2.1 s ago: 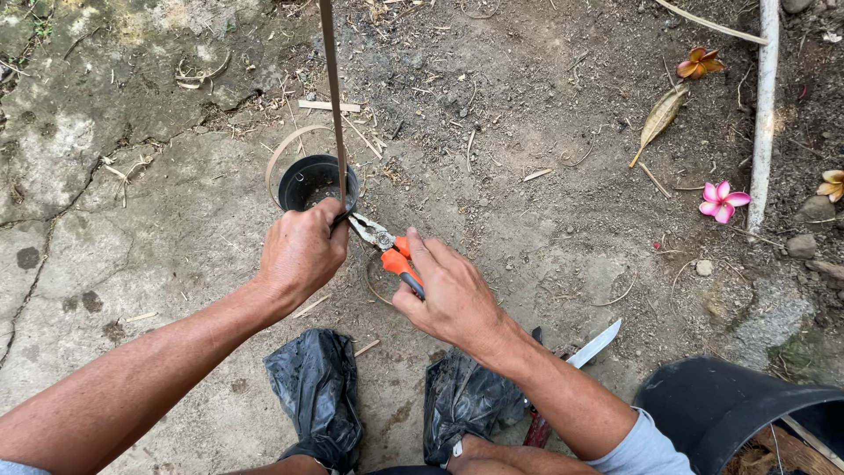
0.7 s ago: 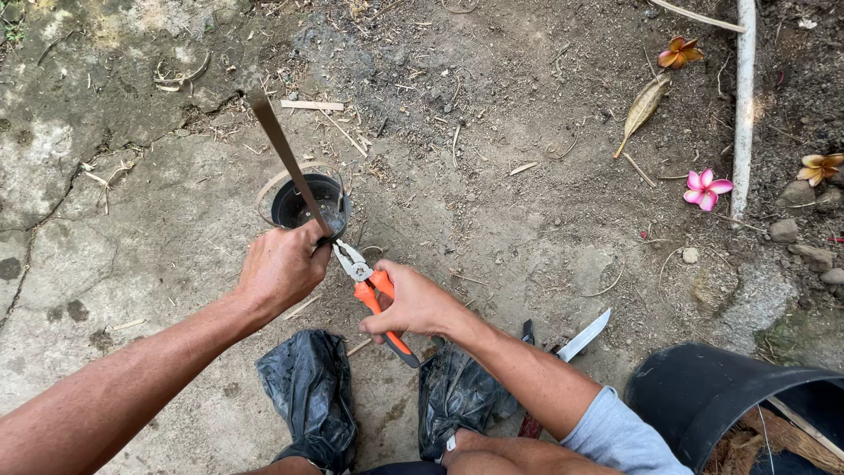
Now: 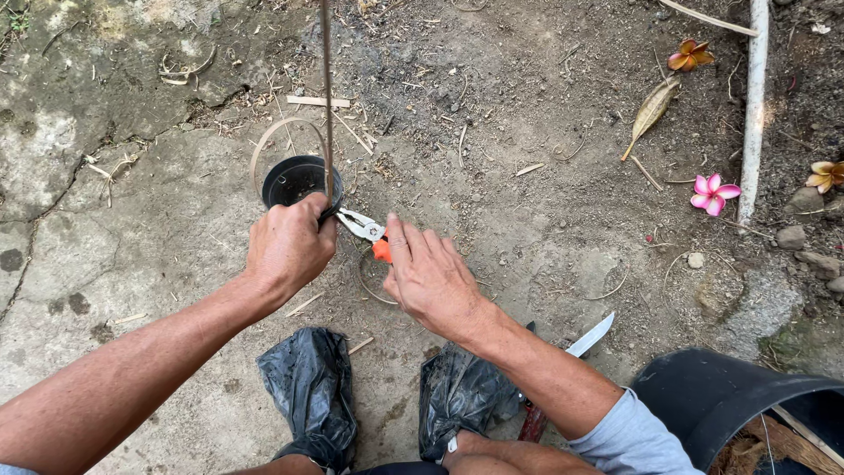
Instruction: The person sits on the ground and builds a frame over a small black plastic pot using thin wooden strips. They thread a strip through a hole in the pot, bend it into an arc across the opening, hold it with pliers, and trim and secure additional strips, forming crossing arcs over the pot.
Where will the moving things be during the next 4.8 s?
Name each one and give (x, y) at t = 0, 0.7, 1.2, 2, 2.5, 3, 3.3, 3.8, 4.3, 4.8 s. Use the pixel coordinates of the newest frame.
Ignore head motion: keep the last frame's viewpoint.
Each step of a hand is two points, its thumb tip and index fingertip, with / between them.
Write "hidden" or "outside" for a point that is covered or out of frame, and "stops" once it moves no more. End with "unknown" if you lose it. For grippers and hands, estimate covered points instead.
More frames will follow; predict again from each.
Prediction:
small black plastic pot: (301, 186) (322, 184) (322, 181) (306, 190) (300, 187) (313, 186) (323, 180) (334, 180) (329, 179) (327, 181)
orange-handled pliers: (377, 240) (388, 277) (380, 275) (374, 259) (373, 246) (385, 270) (382, 273) (382, 278) stops
long thin wooden strip: (327, 99) (175, 181) (164, 224) (318, 90) (319, 94) (162, 154) (156, 208) (148, 267) (150, 273) (152, 278)
left hand: (331, 221)/(328, 216) (342, 221)/(344, 219) (344, 218)/(345, 210) (332, 227)/(333, 219) (328, 222)/(328, 215) (338, 218)/(339, 215) (340, 218)/(346, 211) (340, 220)/(351, 213) (340, 219)/(350, 210) (341, 223)/(348, 216)
right hand: (392, 279)/(397, 216) (378, 288)/(363, 283) (374, 267)/(353, 275) (381, 304)/(392, 223) (390, 285)/(389, 220) (374, 286)/(362, 280) (388, 289)/(360, 275) (389, 300)/(347, 274) (381, 279)/(362, 276) (381, 282)/(359, 277)

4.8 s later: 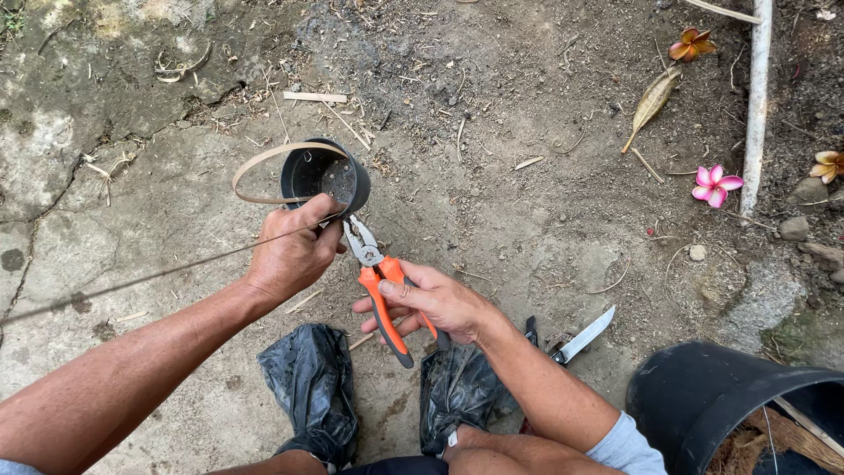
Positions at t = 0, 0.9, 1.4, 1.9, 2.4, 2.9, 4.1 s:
small black plastic pot: (324, 178) (318, 186) (301, 176) (303, 170) (305, 174) (301, 181) (293, 183)
orange-handled pliers: (381, 277) (380, 275) (379, 240) (382, 256) (373, 266) (372, 266) (375, 247)
long thin wooden strip: (152, 277) (159, 277) (176, 100) (155, 151) (152, 220) (154, 137) (269, 107)
left hand: (339, 219)/(346, 213) (339, 225)/(339, 216) (331, 212)/(335, 199) stops
right hand: (379, 278)/(358, 273) (372, 323)/(384, 272) (396, 285)/(401, 215) (387, 264)/(371, 257) (392, 257)/(353, 266) (357, 322)/(360, 238) (389, 275)/(377, 230)

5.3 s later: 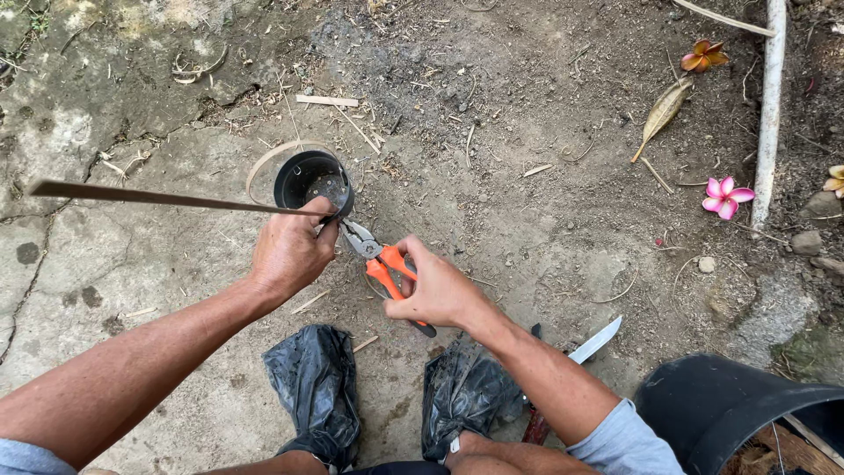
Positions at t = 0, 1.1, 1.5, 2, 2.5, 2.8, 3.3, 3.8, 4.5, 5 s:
small black plastic pot: (314, 185) (334, 173) (347, 184) (330, 192) (328, 205) (330, 208) (321, 205) (344, 190) (354, 207) (380, 211)
orange-handled pliers: (384, 264) (389, 267) (395, 283) (457, 259) (646, 229) (792, 233) outside (605, 204) (451, 246) (438, 251)
long thin wooden strip: (178, 201) (167, 202) (177, 224) (200, 153) (254, 180) (276, 195) (270, 191) (234, 121) (403, 243) (432, 98)
left hand: (342, 216)/(340, 211) (357, 206)/(361, 199) (371, 218)/(368, 216) (358, 221)/(354, 218) (348, 231)/(347, 223) (350, 235)/(347, 229) (343, 226)/(334, 221) (364, 216)/(359, 212) (351, 245)/(359, 239) (351, 244)/(374, 215)
right hand: (372, 305)/(383, 246) (383, 257)/(342, 267) (373, 276)/(352, 288) (420, 262)/(419, 249) (639, 190)/(623, 198) (826, 184)/(782, 185) outside (585, 198)/(587, 176) (439, 250)/(429, 206) (395, 172)/(396, 186)

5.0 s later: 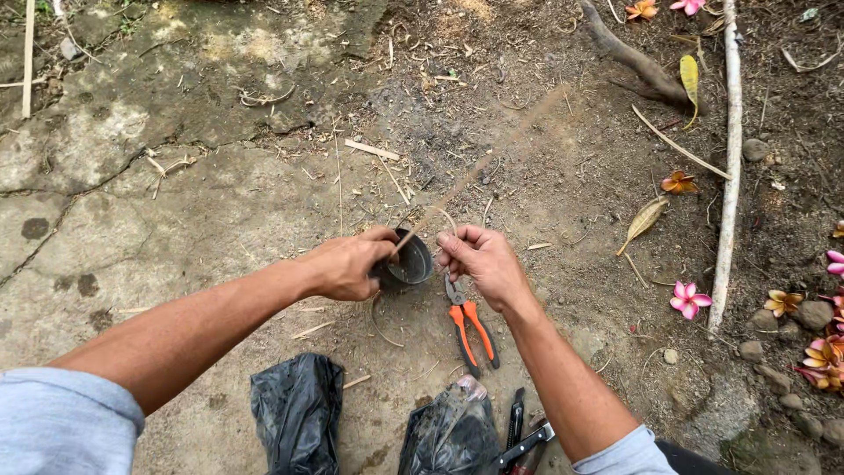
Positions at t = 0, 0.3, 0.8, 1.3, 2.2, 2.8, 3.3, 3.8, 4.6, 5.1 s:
small black plastic pot: (405, 260) (411, 264) (395, 260) (390, 286) (381, 259) (389, 254) (390, 250) (396, 238) (402, 239) (408, 247)
long thin wooden strip: (472, 174) (416, 205) (462, 139) (468, 130) (469, 213) (460, 255) (471, 248) (478, 225) (483, 232) (492, 228)
left hand: (374, 285)/(396, 262) (401, 292)/(400, 214) (412, 274)/(400, 226) (379, 290)/(396, 253) (374, 267)/(385, 231) (383, 260)/(389, 225) (383, 262)/(394, 216) (392, 264)/(394, 202) (400, 272)/(398, 205) (405, 278)/(403, 213)
right hand: (434, 229)/(431, 241) (448, 221)/(431, 231) (447, 226)/(417, 228) (502, 175)/(500, 166) (521, 236)/(483, 216) (468, 335)/(450, 314) (460, 359)/(450, 332) (457, 337)/(455, 320) (458, 329)/(460, 314) (465, 327)/(466, 311)

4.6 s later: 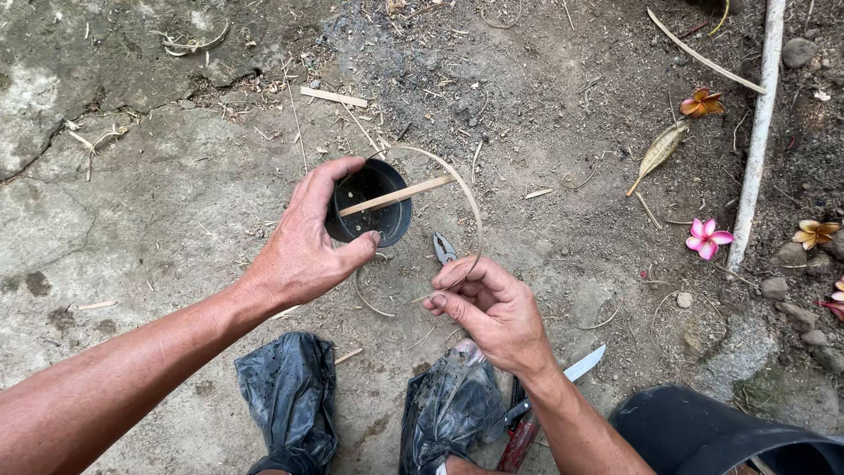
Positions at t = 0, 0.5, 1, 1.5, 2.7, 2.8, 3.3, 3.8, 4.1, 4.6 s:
small black plastic pot: (368, 203) (376, 211) (379, 212) (386, 218) (403, 228) (404, 230) (406, 233) stops
long thin wooden strip: (464, 185) (475, 180) (483, 178) (498, 201) (509, 229) (510, 229) (508, 228) (509, 233) (505, 234) (502, 237)
left hand: (370, 243)/(359, 162) (376, 249)/(366, 171) (383, 252)/(368, 169) (390, 262)/(377, 177) (400, 279)/(392, 188) (401, 280)/(392, 190) (402, 283)/(394, 195) (402, 287)/(397, 198) stops
right hand: (444, 299)/(445, 282) (452, 297)/(452, 280) (452, 293)/(457, 273) (457, 290)/(463, 283) (463, 303)/(472, 297) (462, 304)/(472, 298) (458, 303)/(468, 296) (456, 302)/(466, 292) (449, 300)/(457, 292) (443, 301)/(453, 290)

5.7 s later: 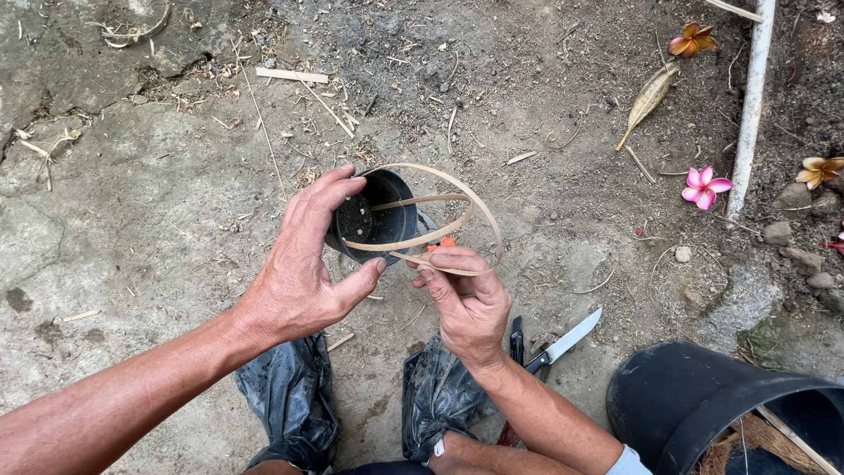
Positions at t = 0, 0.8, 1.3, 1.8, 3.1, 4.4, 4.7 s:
small black plastic pot: (372, 218) (373, 221) (376, 223) (377, 223) (377, 227) (384, 236) (386, 237)
long thin wooden strip: (481, 206) (475, 215) (480, 201) (487, 206) (472, 217) (454, 237) (456, 239)
left hand: (375, 270)/(360, 179) (378, 271)/(360, 182) (380, 273)/(363, 183) (382, 272)/(366, 184) (381, 275)/(366, 183) (375, 283)/(370, 190) (367, 280)/(372, 191)
right hand: (427, 276)/(434, 258) (425, 289)/(420, 273) (433, 283)/(430, 262) (445, 289)/(462, 278) (453, 300)/(458, 282) (431, 322)/(434, 306) (426, 326)/(432, 309)

